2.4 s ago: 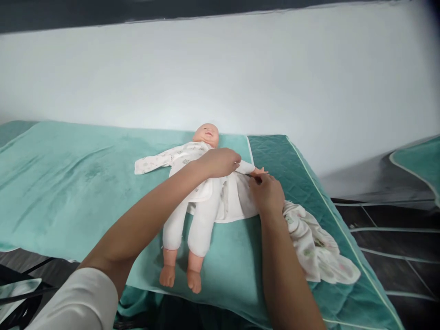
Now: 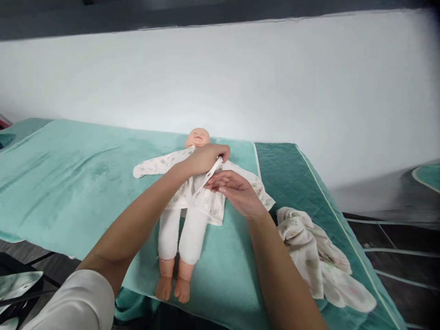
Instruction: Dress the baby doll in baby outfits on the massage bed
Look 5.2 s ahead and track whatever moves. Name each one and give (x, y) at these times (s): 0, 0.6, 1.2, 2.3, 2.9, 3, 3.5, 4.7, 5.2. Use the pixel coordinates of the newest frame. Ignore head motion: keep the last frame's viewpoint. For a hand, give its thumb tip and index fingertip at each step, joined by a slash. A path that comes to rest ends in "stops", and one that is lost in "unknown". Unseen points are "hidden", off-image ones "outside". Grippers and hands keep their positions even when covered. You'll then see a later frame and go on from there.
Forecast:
baby doll: (188, 200) (189, 198) (189, 198) (189, 198) (189, 198) (189, 198) (189, 198) (189, 198) (194, 186)
white patterned baby shirt: (199, 183) (195, 179) (192, 177) (194, 178) (196, 178) (197, 179) (193, 179) (193, 178) (196, 168)
left hand: (219, 163)/(222, 164) (167, 165)/(171, 160) (139, 169)/(143, 158) (206, 147)/(200, 152) (186, 146)/(184, 152) (189, 146)/(187, 153) (175, 160)/(176, 160) (162, 184)/(163, 182) (178, 164)/(183, 165)
right hand: (218, 187)/(214, 179) (221, 175)/(222, 165) (195, 200)/(189, 179) (208, 178)/(209, 168) (244, 180)/(246, 164) (241, 181)/(236, 164) (216, 181)/(214, 176) (225, 187)/(226, 190) (218, 170)/(219, 163)

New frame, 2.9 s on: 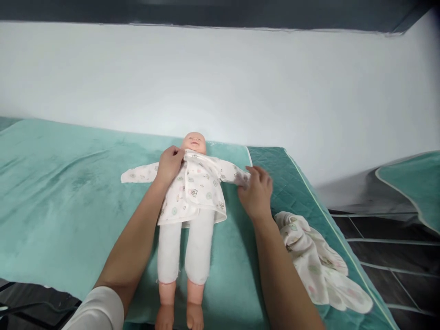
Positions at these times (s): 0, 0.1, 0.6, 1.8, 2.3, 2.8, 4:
baby doll: (188, 207) (188, 207) (188, 207) (188, 207) (192, 194) stops
white patterned baby shirt: (194, 185) (194, 186) (192, 187) (192, 186) (194, 175) stops
white patterned baby pants: (318, 260) (318, 260) (318, 260) (318, 260) (318, 260) (318, 260) (181, 258)
left hand: (183, 151)/(181, 158) (187, 152)/(184, 159) (172, 166)/(173, 166) (158, 193)/(159, 191) (175, 171)/(180, 172) (157, 191)/(153, 181) unknown
right hand: (243, 185)/(244, 169) (239, 187)/(233, 169) (218, 190)/(216, 184) (226, 195)/(226, 197) (218, 177)/(217, 169) (259, 220)/(263, 206) (158, 328)/(205, 278)

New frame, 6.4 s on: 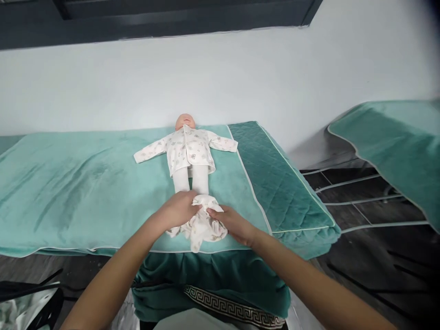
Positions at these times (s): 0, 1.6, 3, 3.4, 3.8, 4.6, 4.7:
white patterned baby pants: (201, 223) (202, 188) (207, 164) (207, 166) (207, 165) (204, 171) (205, 172)
left hand: (199, 203)/(197, 205) (204, 186)/(202, 185) (192, 153)/(198, 156) (196, 156)/(196, 157) (199, 159)/(197, 155) (189, 163)/(188, 168) (190, 168)/(188, 172)
right hand: (205, 209)/(202, 212) (213, 171)/(210, 171) (211, 152)/(211, 155) (213, 152)/(213, 149) (210, 147)/(210, 146) (204, 161)/(203, 158) (205, 162)/(206, 158)

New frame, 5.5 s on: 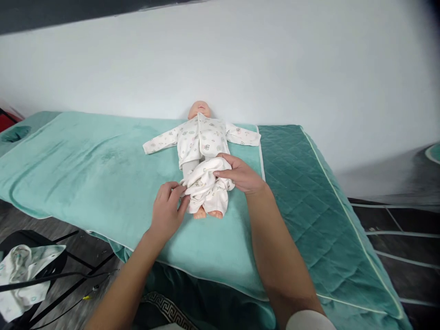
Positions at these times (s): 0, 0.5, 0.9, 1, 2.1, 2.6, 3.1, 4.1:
white patterned baby pants: (208, 186) (210, 189) (207, 200) (208, 199) (198, 188) (200, 188) (207, 211) (196, 213)
left hand: (185, 196)/(185, 190) (210, 224)/(208, 229) (198, 179)/(191, 167) (204, 179)/(197, 169) (195, 165)/(193, 158) (197, 167)/(202, 163) (199, 201)/(201, 191) (179, 202)/(175, 205)
right hand: (212, 173)/(214, 168) (213, 168)/(208, 162) (210, 162)/(207, 158) (210, 162)/(206, 158) (195, 188)/(191, 166) (199, 169)/(196, 160) (198, 186)/(198, 185) (194, 196)/(199, 195)

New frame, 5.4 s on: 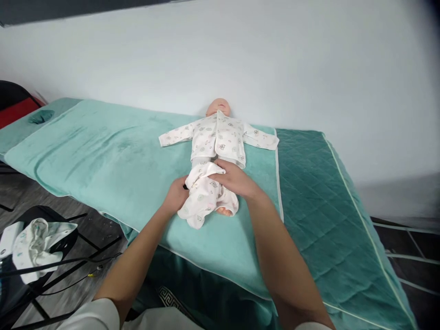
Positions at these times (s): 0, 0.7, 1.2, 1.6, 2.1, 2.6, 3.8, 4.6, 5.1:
white patterned baby pants: (206, 194) (206, 188) (206, 193) (208, 184) (207, 190) (208, 188) stops
right hand: (209, 174)/(212, 173) (209, 171)/(208, 168) (207, 182)/(203, 179) (209, 169)/(210, 166) (206, 190)/(201, 183) (210, 180)/(200, 170) (223, 153)/(226, 152) (269, 150)/(274, 144) (275, 173)/(270, 170)

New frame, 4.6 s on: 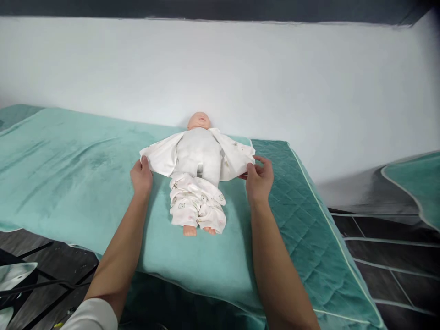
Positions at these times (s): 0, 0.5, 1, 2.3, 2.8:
left hand: (144, 156)/(149, 169) (143, 165)/(144, 169) (179, 175)/(179, 174) (187, 193)/(185, 192) (179, 171)/(178, 173)
right hand: (249, 164)/(252, 158) (256, 185)/(250, 181) (220, 187)/(222, 188) (192, 199)/(197, 196) (222, 169)/(222, 166)

